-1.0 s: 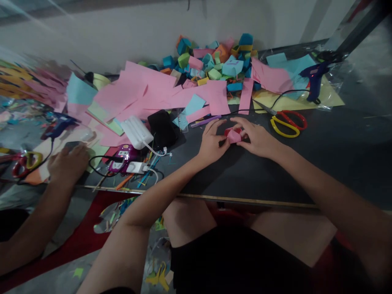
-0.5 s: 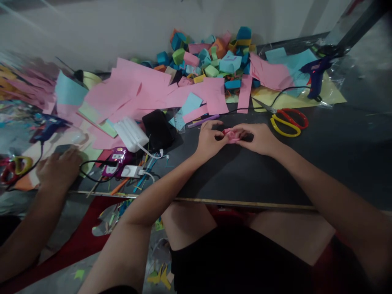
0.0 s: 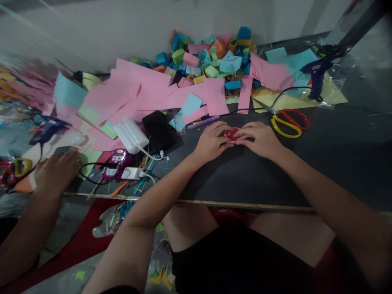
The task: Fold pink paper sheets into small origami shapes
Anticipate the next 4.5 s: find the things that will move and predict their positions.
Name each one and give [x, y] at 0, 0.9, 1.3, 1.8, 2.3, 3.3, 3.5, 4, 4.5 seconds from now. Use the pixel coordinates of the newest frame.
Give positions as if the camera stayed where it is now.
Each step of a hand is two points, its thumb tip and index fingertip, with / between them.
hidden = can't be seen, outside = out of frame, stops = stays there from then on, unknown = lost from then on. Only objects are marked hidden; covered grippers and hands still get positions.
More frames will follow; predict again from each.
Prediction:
small pink origami box: [232, 136] [233, 137] [231, 137] [237, 142] [237, 145] [239, 144] [238, 146] [236, 135] [237, 133]
left hand: [233, 144]/[231, 141] [235, 145]/[230, 145] [234, 144]/[230, 145] [237, 151]/[233, 148] [229, 138]/[230, 141] [229, 138]/[230, 140] [237, 136]/[237, 134] [242, 149]/[241, 122] [241, 138]/[239, 120]
right hand: [236, 140]/[233, 136] [235, 143]/[237, 146] [234, 142]/[236, 147] [237, 135]/[233, 135] [238, 137]/[235, 138] [243, 139]/[240, 139] [240, 134]/[239, 134] [252, 116]/[242, 122] [236, 130]/[235, 129]

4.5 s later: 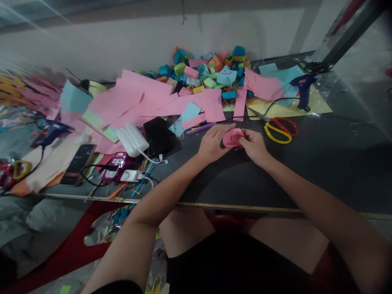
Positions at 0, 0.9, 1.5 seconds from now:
left hand: [236, 143]/[234, 127] [226, 131]/[232, 117] [232, 138]/[237, 125]

